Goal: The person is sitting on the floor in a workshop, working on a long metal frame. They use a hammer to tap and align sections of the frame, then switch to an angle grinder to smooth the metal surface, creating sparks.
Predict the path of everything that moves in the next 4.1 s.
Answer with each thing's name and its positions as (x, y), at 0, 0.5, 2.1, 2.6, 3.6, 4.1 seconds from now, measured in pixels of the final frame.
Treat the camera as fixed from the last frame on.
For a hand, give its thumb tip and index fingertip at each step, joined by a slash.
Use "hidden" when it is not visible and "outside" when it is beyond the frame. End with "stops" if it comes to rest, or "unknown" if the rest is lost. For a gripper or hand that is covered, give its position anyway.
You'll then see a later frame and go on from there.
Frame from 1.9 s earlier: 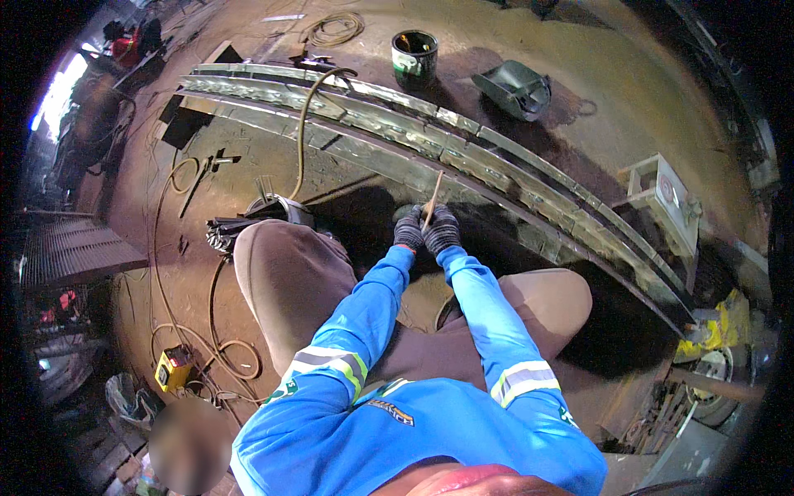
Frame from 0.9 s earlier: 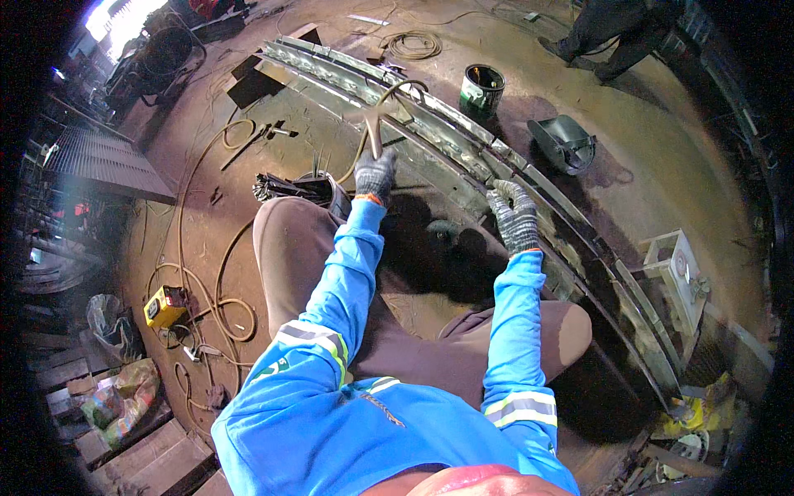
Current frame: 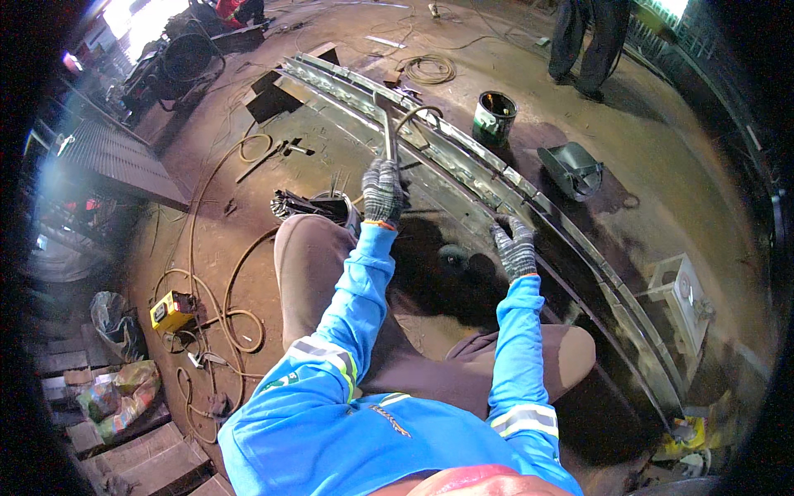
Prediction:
metal chipping hammer: (390, 136) (382, 140) hidden (332, 124) (434, 222) (468, 255)
right hand: (494, 227)/(499, 219) (503, 221)/(503, 216) (477, 217)/(475, 217) (498, 227)/(497, 225) (475, 245)/(476, 231) (448, 260)/(450, 245)

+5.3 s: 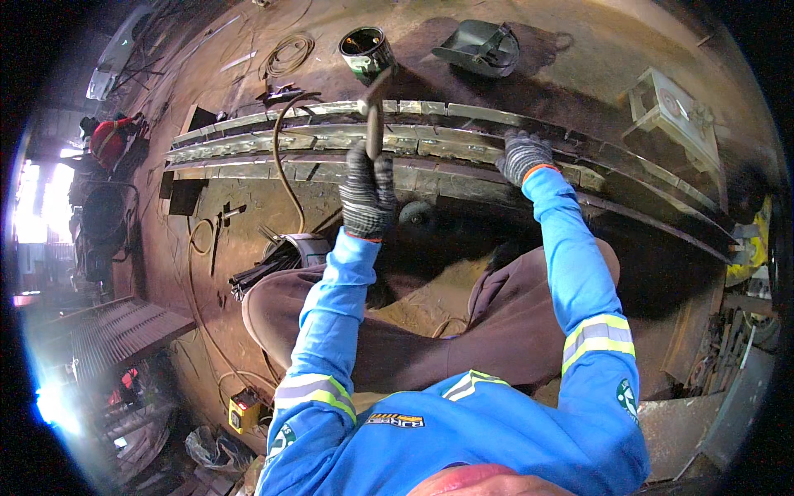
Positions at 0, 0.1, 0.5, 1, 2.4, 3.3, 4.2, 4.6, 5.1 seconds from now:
metal chipping hammer: (375, 125) (398, 147) (401, 150) (390, 148) hidden hidden hidden hidden hidden
teal angle grinder: (429, 221) (429, 221) (429, 221) (429, 221) (455, 224) (335, 216) (376, 224) (449, 162) (470, 131)
left hand: (382, 162)/(381, 163) (391, 175)/(387, 178) (400, 175)/(397, 183) (397, 168)/(391, 175) (428, 291)/(427, 284) (335, 231)/(352, 216) (344, 225)/(384, 191) (474, 185)/(468, 182) (481, 154)/(474, 156)
right hand: (499, 160)/(514, 132) (493, 160)/(506, 132) (488, 159)/(501, 133) (485, 158)/(498, 133) (459, 251)/(464, 229) (362, 275)/(374, 221) (423, 274)/(394, 281) (477, 217)/(458, 204) (454, 205)/(473, 181)

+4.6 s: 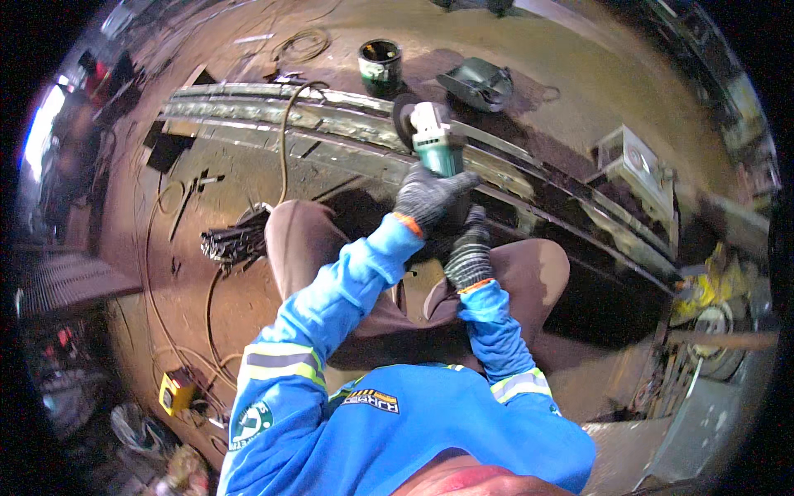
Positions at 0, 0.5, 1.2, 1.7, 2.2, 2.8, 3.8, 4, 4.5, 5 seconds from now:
teal angle grinder: (440, 161) (451, 138) (448, 148) stops
left hand: (467, 175)/(460, 174) (474, 155)/(464, 158) (470, 149)/(451, 167) (467, 148)/(446, 167) (466, 148)/(445, 167) (466, 147)/(448, 166) stops
right hand: (461, 205)/(442, 197) (444, 191)/(460, 178) (476, 159)/(458, 158) (460, 165)/(456, 158) (468, 156)/(450, 154) (471, 157)/(454, 155) (446, 170)/(455, 157) unknown

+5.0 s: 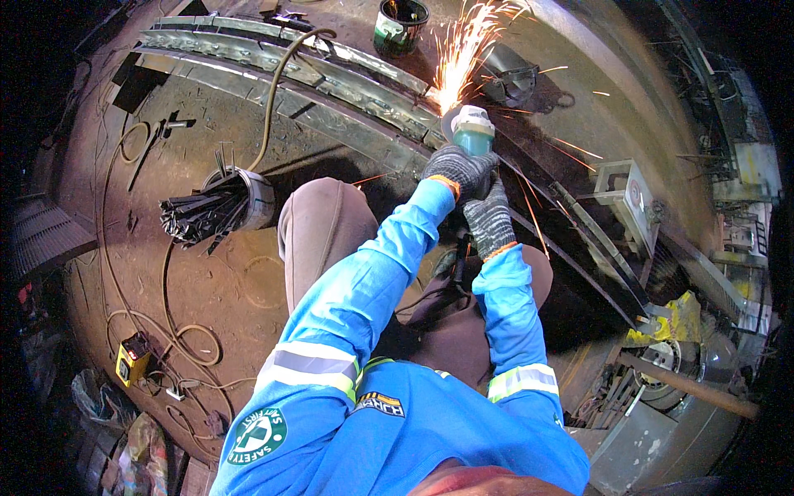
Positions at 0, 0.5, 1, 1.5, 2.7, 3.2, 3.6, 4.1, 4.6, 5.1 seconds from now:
right hand: (472, 172)/(475, 158) (460, 185)/(473, 163) (476, 186)/(484, 168) (493, 172)/(480, 161) (456, 192)/(482, 161) (465, 184)/(482, 164) (458, 190)/(481, 163) (458, 195)/(484, 163) stops

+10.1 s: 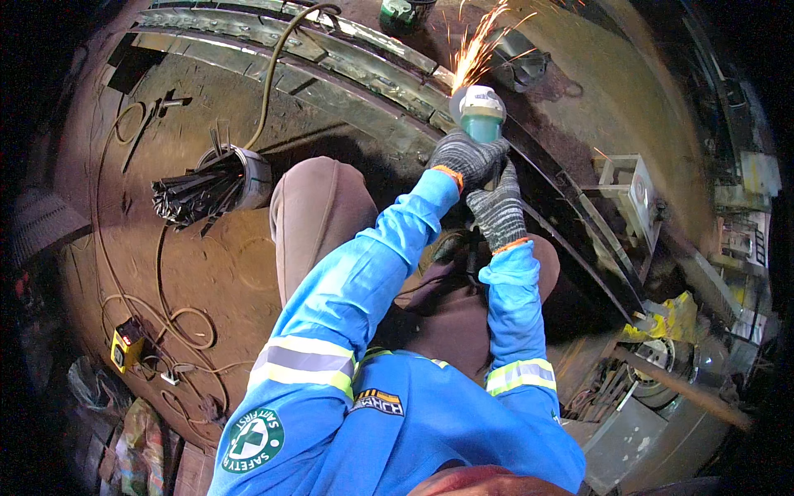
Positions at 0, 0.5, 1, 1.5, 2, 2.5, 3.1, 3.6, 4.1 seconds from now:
right hand: (460, 191)/(498, 148) (459, 185)/(493, 150) (463, 189)/(495, 148) (459, 186)/(488, 148) (461, 187)/(490, 149) (462, 183)/(491, 149) (465, 173)/(489, 148) (458, 182)/(490, 147) (463, 180)/(489, 148)

